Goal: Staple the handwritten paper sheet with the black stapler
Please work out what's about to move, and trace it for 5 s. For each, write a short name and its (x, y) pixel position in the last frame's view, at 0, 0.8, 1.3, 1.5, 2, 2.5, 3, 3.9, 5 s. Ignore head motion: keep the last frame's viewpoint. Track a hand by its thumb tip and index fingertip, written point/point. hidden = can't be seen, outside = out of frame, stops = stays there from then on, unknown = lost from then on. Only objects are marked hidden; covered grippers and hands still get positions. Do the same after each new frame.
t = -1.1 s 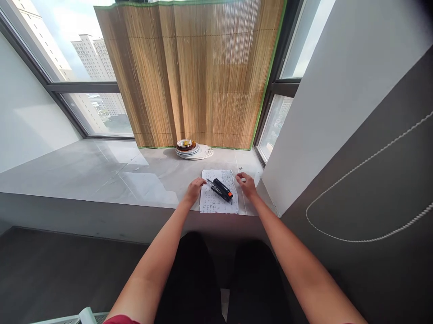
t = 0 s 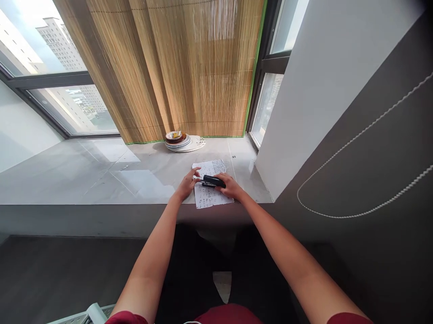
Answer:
black stapler: (213, 182) (215, 181) (221, 177) (221, 180) (213, 184) (229, 185) (235, 187) stops
handwritten paper sheet: (212, 184) (212, 184) (212, 184) (212, 184) (212, 184) (229, 183) (234, 184) (189, 183) (208, 182)
left hand: (198, 179)/(201, 169) (204, 183)/(203, 182) (200, 180)/(203, 180) (202, 182)/(203, 184) (201, 184)/(203, 182) (170, 180)/(164, 175) (170, 180)/(164, 175) (167, 179)/(165, 175) (191, 187)/(194, 179)
right hand: (217, 187)/(211, 179) (218, 185)/(214, 179) (223, 177)/(221, 173) (222, 179)/(220, 175) (214, 187)/(212, 181) (228, 189)/(227, 182) (234, 164)/(234, 159) (184, 166)/(187, 157) (202, 165)/(205, 157)

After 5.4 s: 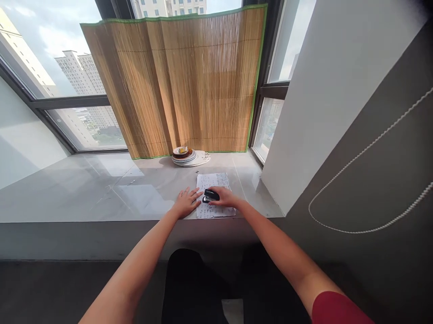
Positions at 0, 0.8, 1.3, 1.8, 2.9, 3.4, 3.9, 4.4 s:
black stapler: (212, 196) (244, 191) (242, 192) (244, 193) (239, 190) (238, 190) (237, 191) (247, 184)
right hand: (209, 200)/(207, 190) (240, 192)/(234, 185) (239, 192)/(235, 186) (236, 197)/(235, 185) (237, 190)/(230, 187) (237, 190)/(229, 187) (238, 192)/(226, 188) (245, 184)/(245, 181)

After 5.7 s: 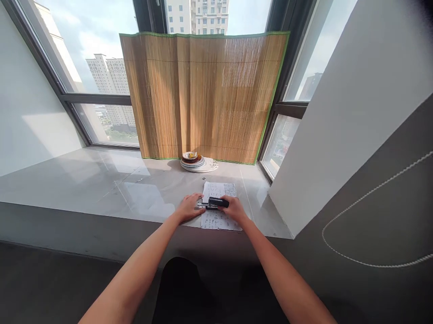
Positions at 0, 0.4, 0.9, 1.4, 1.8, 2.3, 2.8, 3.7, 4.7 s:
left hand: (205, 210)/(205, 196) (192, 188)/(200, 188) (201, 194)/(206, 191) (207, 197)/(207, 196) (205, 199)/(203, 196) (220, 212)/(218, 208) (199, 199)/(200, 199) (185, 202)/(189, 197) (198, 184)/(206, 179)
right hand: (220, 207)/(219, 200) (223, 205)/(214, 201) (220, 208)/(211, 207) (220, 209)/(212, 209) (222, 205)/(222, 200) (221, 216)/(213, 215) (240, 200)/(236, 200) (241, 182)/(241, 181) (243, 196)/(242, 199)

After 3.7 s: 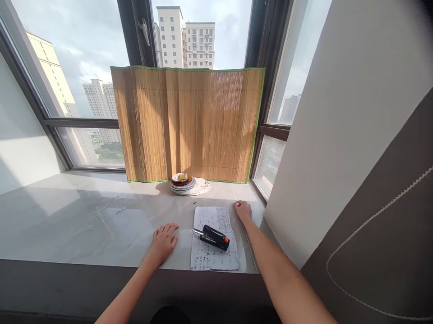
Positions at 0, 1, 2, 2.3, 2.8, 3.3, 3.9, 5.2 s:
black stapler: (214, 238) (214, 238) (214, 238) (214, 238) (215, 236) (214, 237) (216, 238) (225, 233)
left hand: (174, 234)/(179, 227) (188, 210)/(197, 204) (189, 211)/(193, 210) (185, 217)/(192, 215) (196, 230)/(198, 230) (198, 232)/(201, 232) (201, 237)/(201, 235) (202, 238)/(206, 237)
right hand: (235, 205)/(235, 204) (238, 222)/(237, 226) (238, 223)/(238, 227) (238, 222)/(238, 226) (234, 221)/(234, 227) (221, 247)/(217, 232) (223, 248)/(219, 233) (231, 237)/(228, 229)

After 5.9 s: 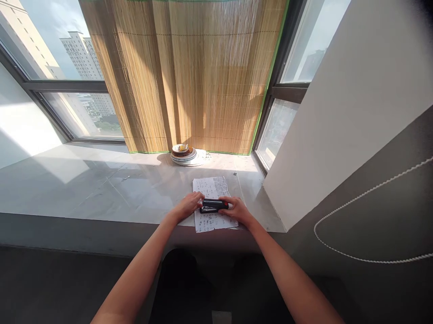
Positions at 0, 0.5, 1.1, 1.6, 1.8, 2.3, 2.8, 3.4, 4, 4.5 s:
handwritten paper sheet: (214, 204) (219, 207) (234, 206) (196, 202) (191, 204) (211, 207) (219, 211) (217, 206) stops
left hand: (200, 205)/(204, 201) (186, 196)/(189, 193) (158, 195)/(157, 190) (158, 195)/(156, 190) (158, 195)/(156, 190) (158, 195)/(157, 190) (170, 196)/(174, 191) (197, 199)/(199, 192) stops
right hand: (219, 211)/(217, 201) (224, 213)/(222, 203) (230, 181)/(231, 173) (190, 179)/(194, 172) (185, 182)/(188, 172) (205, 184)/(209, 176) (210, 186)/(214, 177) (216, 191)/(214, 182) (229, 190)/(225, 186) (229, 188)/(225, 187)

